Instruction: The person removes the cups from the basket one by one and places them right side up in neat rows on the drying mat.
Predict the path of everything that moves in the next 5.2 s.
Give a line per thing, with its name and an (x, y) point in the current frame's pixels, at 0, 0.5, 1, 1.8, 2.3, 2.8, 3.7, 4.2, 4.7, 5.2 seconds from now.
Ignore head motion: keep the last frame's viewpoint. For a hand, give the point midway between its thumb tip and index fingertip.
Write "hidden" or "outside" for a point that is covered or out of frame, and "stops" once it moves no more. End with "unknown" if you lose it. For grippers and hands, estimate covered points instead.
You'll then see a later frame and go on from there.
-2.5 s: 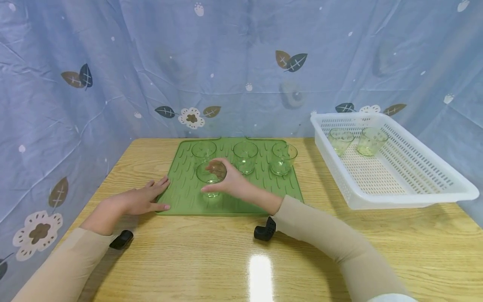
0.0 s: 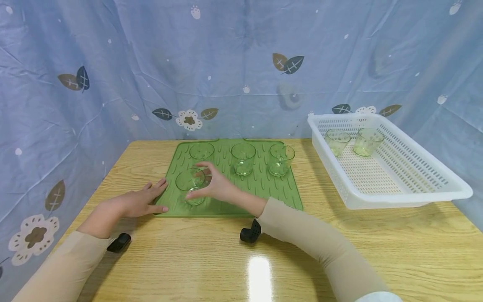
right hand: (192, 180) (204, 184) (221, 183) (252, 167) (290, 133) (328, 110) (341, 120) (342, 132) (342, 138) (345, 134)

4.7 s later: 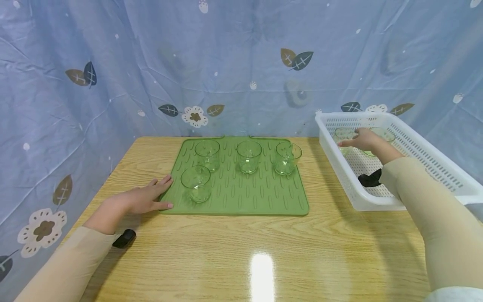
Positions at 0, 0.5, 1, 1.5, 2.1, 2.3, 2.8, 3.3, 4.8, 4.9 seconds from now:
green glass cup: (345, 141) (346, 140) (349, 134) (355, 128) (366, 118) (371, 115) (373, 112) (362, 114) (301, 147) (296, 151)
right hand: (351, 137) (354, 133) (358, 126) (363, 118) (373, 103) (378, 99) (376, 97) (363, 100) (296, 140) (292, 143)

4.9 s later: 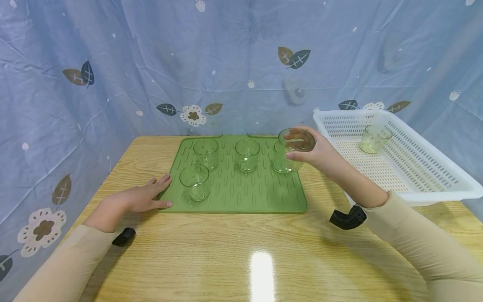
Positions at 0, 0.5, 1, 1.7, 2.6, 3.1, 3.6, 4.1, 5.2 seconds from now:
green glass cup: (294, 150) (272, 169) (255, 182) (245, 185) stops
right hand: (289, 142) (265, 164) (249, 178) (240, 180) (241, 184) (249, 180) (262, 174) (284, 155) (363, 91)

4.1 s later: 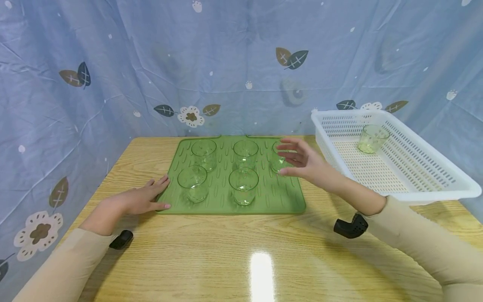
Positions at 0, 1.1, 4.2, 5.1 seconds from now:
right hand: (282, 156) (361, 91) (375, 138) (375, 134)

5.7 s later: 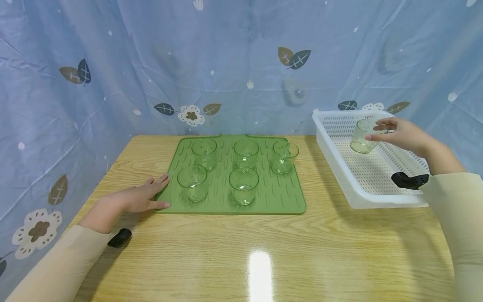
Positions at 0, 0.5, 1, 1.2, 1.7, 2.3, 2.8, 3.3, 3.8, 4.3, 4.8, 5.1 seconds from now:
green glass cup: (366, 136) (365, 136) (364, 135) (363, 135) (354, 139) (341, 142) (323, 148) (305, 153) (294, 164) (290, 177) (289, 186) (290, 186)
right hand: (376, 129) (374, 128) (371, 126) (367, 126) (354, 130) (338, 134) (319, 142) (300, 148) (290, 159) (285, 174) (286, 181) (285, 183)

